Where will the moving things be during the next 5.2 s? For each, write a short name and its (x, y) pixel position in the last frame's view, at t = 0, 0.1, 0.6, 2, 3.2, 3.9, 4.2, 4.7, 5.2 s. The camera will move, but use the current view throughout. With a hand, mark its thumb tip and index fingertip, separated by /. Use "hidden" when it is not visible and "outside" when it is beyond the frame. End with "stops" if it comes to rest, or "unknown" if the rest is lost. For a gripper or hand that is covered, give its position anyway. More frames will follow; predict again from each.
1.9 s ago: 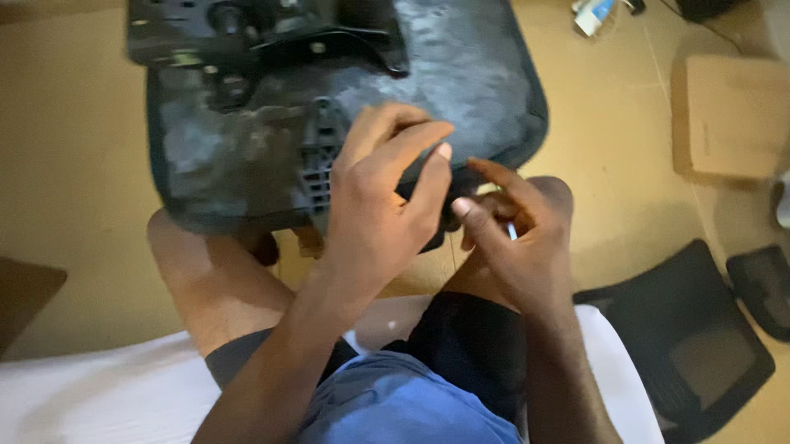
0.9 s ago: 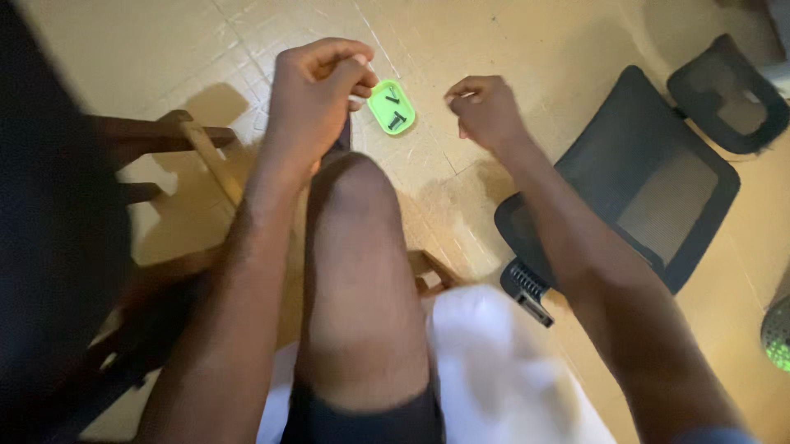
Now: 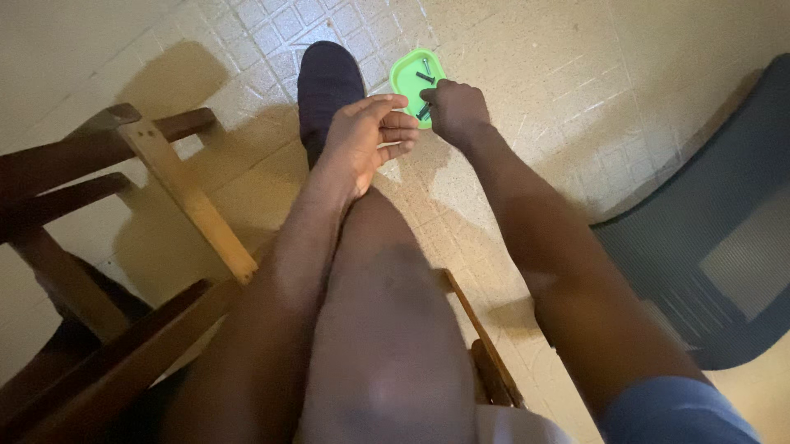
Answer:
silver bolt: (426, 65) (426, 65) (426, 65) (426, 65) (426, 65) (385, 162) (370, 198) hidden hidden
silver bolt: hidden hidden hidden hidden (356, 205) (359, 208) (342, 251) (279, 406) outside
left hand: (391, 101)/(407, 103) (391, 104)/(408, 107) (382, 130)/(392, 133) (387, 163)/(400, 174) (333, 171)/(364, 188) (346, 175)/(370, 191) (360, 207)/(374, 210) outside outside
right hand: (434, 107)/(426, 99) (433, 110)/(430, 106) (419, 122)/(424, 121) (427, 171)/(434, 170) (421, 166)/(419, 155) (402, 167)/(406, 163) (389, 207)/(389, 192) outside outside

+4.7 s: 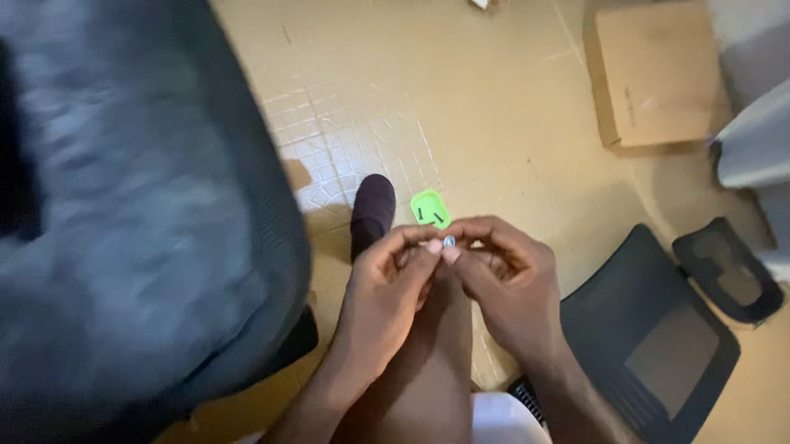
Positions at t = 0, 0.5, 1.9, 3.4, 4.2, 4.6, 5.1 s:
black plastic chair armrest: (290, 339) (290, 339) (327, 360) (319, 318) (330, 302) (328, 305) (309, 323)
silver bolt: (449, 242) (429, 380) (298, 277) hidden hidden hidden (279, 218)
silver bolt: (395, 251) (352, 421) hidden hidden hidden hidden hidden
left hand: (437, 247)/(450, 241) (411, 400)/(421, 400) (285, 315)/(255, 271) (258, 266)/(228, 226) (272, 255)/(247, 213) (262, 248)/(237, 208) (228, 258)/(204, 221)
right hand: (451, 252)/(445, 235) (436, 391)/(430, 354) (303, 287)/(293, 266) (199, 287)/(164, 270) (200, 312)/(172, 291) (248, 290)/(225, 273) (283, 234)/(269, 206)

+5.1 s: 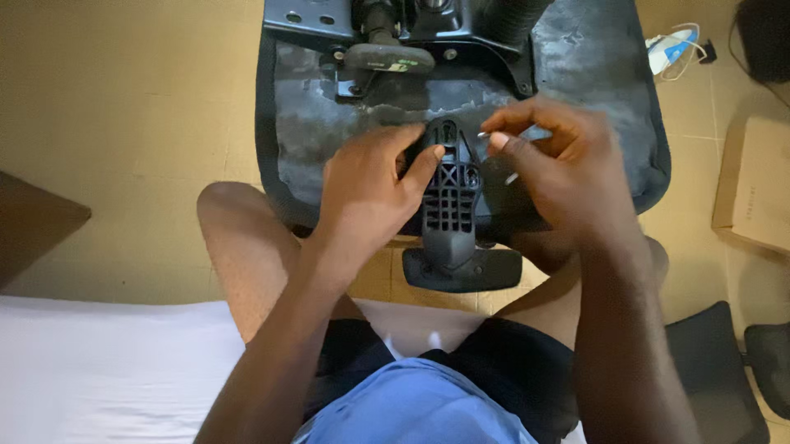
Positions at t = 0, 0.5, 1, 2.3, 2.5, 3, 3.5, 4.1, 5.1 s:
silver bolt: (485, 134) (474, 122) (445, 113) (437, 130) (436, 133) hidden hidden hidden hidden
silver hex key: (511, 179) (508, 166) (486, 159) hidden hidden hidden hidden hidden hidden
left hand: (439, 149)/(423, 127) (435, 159)/(427, 130) (433, 168)/(428, 141) (432, 168)/(426, 144) (433, 163)/(428, 137) (433, 165)/(425, 142) (429, 169)/(424, 150) (433, 160)/(428, 143) (432, 162)/(427, 144)
right hand: (495, 138)/(488, 123) (487, 138)/(481, 121) (458, 137)/(446, 128) (429, 147)/(447, 133) (451, 148)/(438, 115) (441, 145)/(450, 132) (436, 156)/(442, 137) (435, 149)/(449, 140) (440, 145)/(444, 124)

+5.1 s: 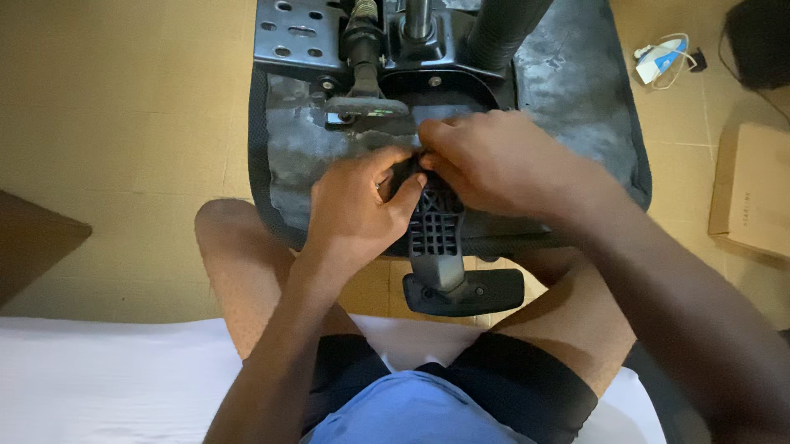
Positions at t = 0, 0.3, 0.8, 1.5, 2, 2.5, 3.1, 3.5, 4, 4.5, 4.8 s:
black plastic chair armrest: (436, 247) (437, 248) (438, 251) (440, 242) (439, 238) (448, 236) (448, 236) (448, 236) (448, 236) (438, 240) (434, 243)
silver bolt: hidden hidden hidden hidden hidden (403, 243) (419, 248) (466, 283) (484, 214) (464, 205) (461, 205)
silver bolt: hidden hidden hidden (377, 187) (373, 182) (391, 214) (406, 228) hidden hidden hidden hidden
silver hex key: hidden hidden hidden (527, 183) (512, 211) (484, 257) (515, 283) (535, 300) hidden hidden hidden
left hand: (421, 179)/(417, 162) (418, 180)/(409, 158) (423, 180)/(414, 159) (427, 176)/(411, 145) (424, 174)/(409, 151) (394, 214)/(407, 171) (415, 227)/(440, 198) (461, 263)/(479, 241) (423, 216)/(435, 195) (458, 241)/(415, 155) (459, 239)/(411, 162)
right hand: (429, 163)/(434, 142) (431, 169)/(449, 149) (438, 158)/(452, 144) (531, 194)/(506, 168) (469, 212)/(461, 192) (441, 255)/(437, 228) (516, 223)/(497, 198) (472, 294)/(481, 258) (500, 214)/(501, 208) (477, 205)/(479, 190) (466, 202)/(479, 198)

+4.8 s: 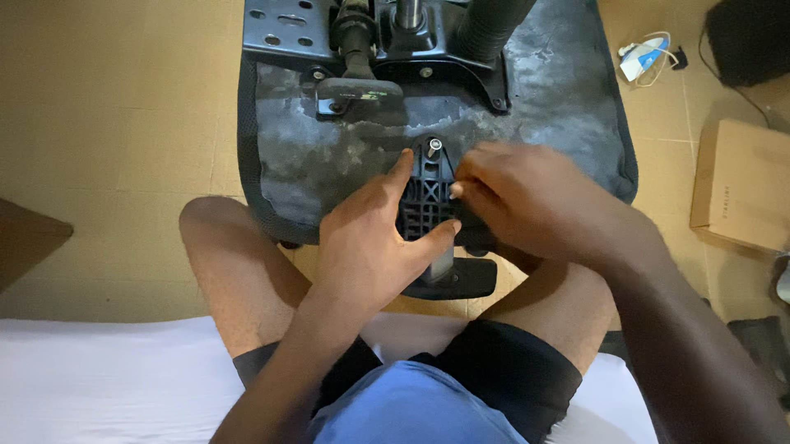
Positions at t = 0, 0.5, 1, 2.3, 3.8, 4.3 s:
left hand: (451, 228)/(402, 150) (451, 222)/(405, 147) (453, 224)/(405, 150) (430, 180)/(407, 158) (431, 183)/(399, 176) (433, 180)/(400, 172)
right hand: (459, 190)/(471, 187) (452, 184)/(471, 189) (464, 197)/(462, 172) (477, 182)/(488, 171) (468, 206)/(458, 184) (461, 190)/(488, 193)

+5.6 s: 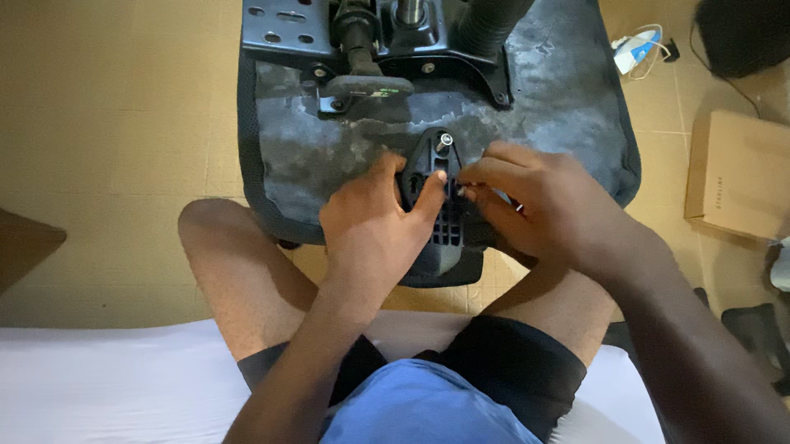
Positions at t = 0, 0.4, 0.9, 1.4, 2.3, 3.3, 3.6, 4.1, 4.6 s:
black plastic chair armrest: (444, 229) (444, 229) (445, 230) (444, 229) (444, 228) (446, 232) (443, 232) (444, 234) (449, 247)
left hand: (442, 175)/(405, 169) (440, 177)/(402, 171) (439, 175)/(402, 172) (440, 177)/(403, 177) (441, 174)/(405, 172) (439, 175)/(402, 176) (439, 180)/(403, 181) (439, 175)/(421, 160) (456, 193)/(442, 180)
right hand: (476, 207)/(459, 179) (467, 186)/(489, 187) (461, 188)/(485, 187) (460, 189)/(482, 196) (477, 199)/(463, 175) (458, 195)/(470, 188) (456, 185)/(474, 194) (449, 178)/(479, 197) (452, 174)/(472, 183)

